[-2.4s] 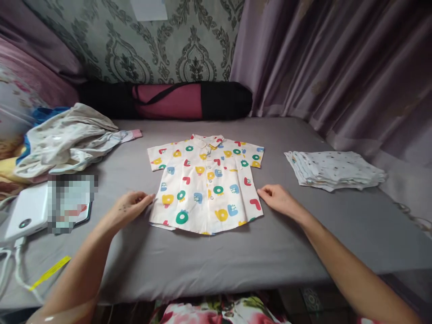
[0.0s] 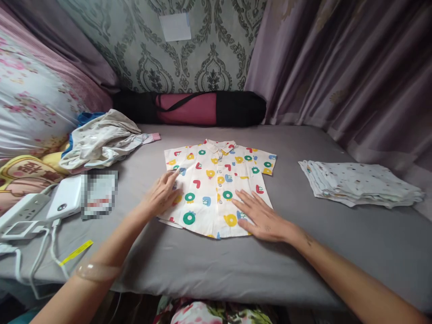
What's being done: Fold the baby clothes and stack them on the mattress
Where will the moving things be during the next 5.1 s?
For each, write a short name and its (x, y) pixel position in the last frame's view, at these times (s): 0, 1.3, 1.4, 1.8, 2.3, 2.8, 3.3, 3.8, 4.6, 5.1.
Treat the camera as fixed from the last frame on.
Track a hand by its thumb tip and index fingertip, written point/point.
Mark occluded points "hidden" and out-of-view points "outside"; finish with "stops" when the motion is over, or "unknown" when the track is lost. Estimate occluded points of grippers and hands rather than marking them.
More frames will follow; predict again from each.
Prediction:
left hand: (180, 190)/(181, 175) (188, 217)/(192, 207) (194, 208)/(194, 206) (211, 213)/(214, 194) (235, 198)/(238, 189) (278, 164)/(276, 164) (276, 162)/(275, 161) (271, 156)/(270, 157) (248, 142)/(245, 141) unknown
right hand: (240, 223)/(232, 201) (227, 274)/(210, 268) (237, 232)/(224, 230) (242, 200)/(242, 184) (255, 188)/(256, 176) (268, 191)/(268, 198) (271, 206)/(267, 206) (269, 197)/(268, 198) (261, 205)/(260, 185) (256, 219)/(242, 203)

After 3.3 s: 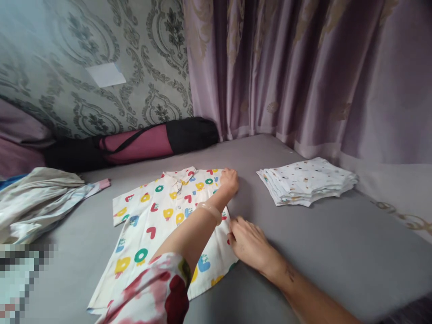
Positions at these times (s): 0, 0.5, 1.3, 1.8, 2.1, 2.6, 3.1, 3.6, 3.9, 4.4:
left hand: (235, 178)/(235, 176) (229, 173)/(229, 174) (200, 167)/(197, 167) unknown
right hand: (233, 234)/(230, 233) (230, 223)/(231, 223) (220, 237)/(217, 213) (216, 260)/(199, 243) (212, 259)/(200, 258) (206, 234)/(200, 230) (192, 238)/(193, 214) (186, 208)/(188, 193) (180, 192)/(185, 190) (178, 187)/(184, 177)

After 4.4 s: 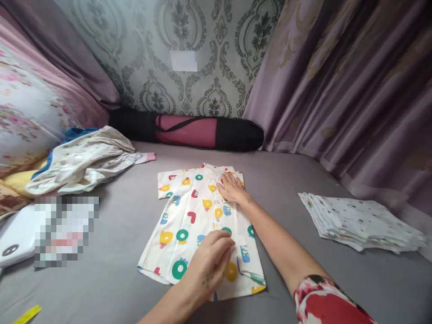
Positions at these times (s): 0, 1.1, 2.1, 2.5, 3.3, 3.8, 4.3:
left hand: (230, 249)/(239, 248) (213, 222)/(217, 226) (211, 223)/(213, 226) (212, 225)/(215, 228) (158, 214)/(158, 214) (164, 218)/(160, 224) (164, 221)/(162, 226)
right hand: (218, 182)/(222, 174) (205, 177)/(208, 167) (219, 184)/(221, 175) (227, 200)/(231, 188) (230, 250)/(232, 224) (167, 190)/(169, 195) unknown

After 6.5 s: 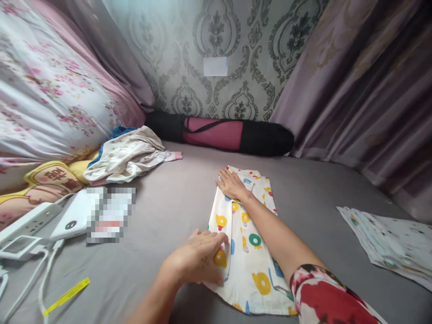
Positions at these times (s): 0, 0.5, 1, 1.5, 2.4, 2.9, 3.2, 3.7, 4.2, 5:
white baby shirt with colorful letter print: (248, 234) (248, 234) (248, 234) (248, 234) (248, 234) (248, 234) (248, 234) (248, 234) (248, 233) (247, 215)
left hand: (220, 281)/(225, 258) (222, 221)/(219, 231) (208, 210)/(207, 219) (204, 205)/(203, 211) (209, 210)/(207, 214) (236, 242)/(234, 228) (239, 281)/(235, 247) (207, 292)/(226, 280) (199, 270)/(220, 260) (215, 234)/(209, 241)
right hand: (216, 180)/(218, 172) (224, 183)/(223, 174) (220, 188)/(219, 178) (208, 211)/(214, 194) (200, 265)/(201, 232) (245, 262)/(246, 233) (265, 288)/(259, 249) outside/(266, 299) (315, 313)/(288, 277) (293, 249)/(284, 253)

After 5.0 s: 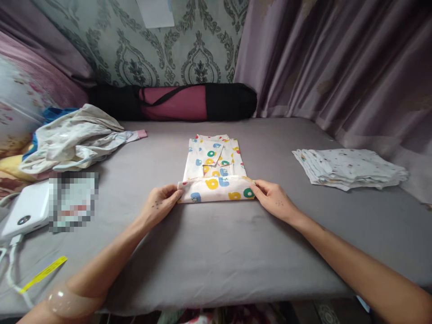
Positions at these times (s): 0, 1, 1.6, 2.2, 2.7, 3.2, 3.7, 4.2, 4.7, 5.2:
left hand: (185, 190)/(183, 199) (206, 191)/(209, 191) (200, 191)/(204, 190) (197, 192)/(202, 189) (197, 192)/(202, 189) (195, 190)/(201, 186) (176, 177)/(180, 174) (169, 176)/(175, 174) (178, 178)/(183, 178) (192, 188)/(193, 186)
right hand: (252, 185)/(248, 192) (224, 204)/(207, 190) (221, 181)/(221, 178) (220, 184)/(211, 178) (213, 184)/(219, 175) (218, 178)/(207, 168) (216, 199)/(200, 187) (193, 205)/(175, 196) (204, 197)/(188, 184) (221, 189)/(211, 176)

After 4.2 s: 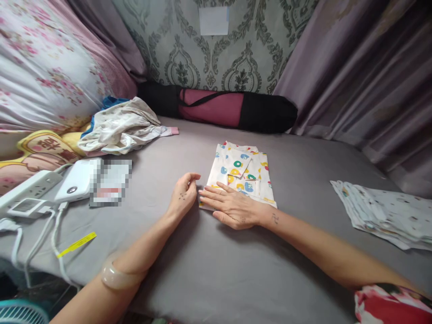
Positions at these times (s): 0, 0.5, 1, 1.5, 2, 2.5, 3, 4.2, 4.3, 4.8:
white baby shirt with colorful letter print: (240, 178) (240, 178) (240, 178) (241, 179) (242, 175) (247, 209) (243, 197) (241, 192) stops
left hand: (196, 179)/(201, 178) (204, 184)/(208, 184) (216, 198)/(217, 194) (225, 206)/(228, 204) (218, 201)/(222, 195) (201, 234)/(222, 232) (217, 178)/(218, 181) (214, 172)/(213, 173) (215, 172)/(213, 172) (238, 188)/(236, 174)
right hand: (215, 216)/(199, 202) (228, 211)/(214, 193) (248, 208)/(238, 190) (249, 220)/(242, 202) (271, 203)/(258, 198) (303, 254)/(277, 238) (279, 188)/(274, 193) (274, 185)/(268, 184) (275, 183)/(270, 181) (241, 189)/(240, 173)

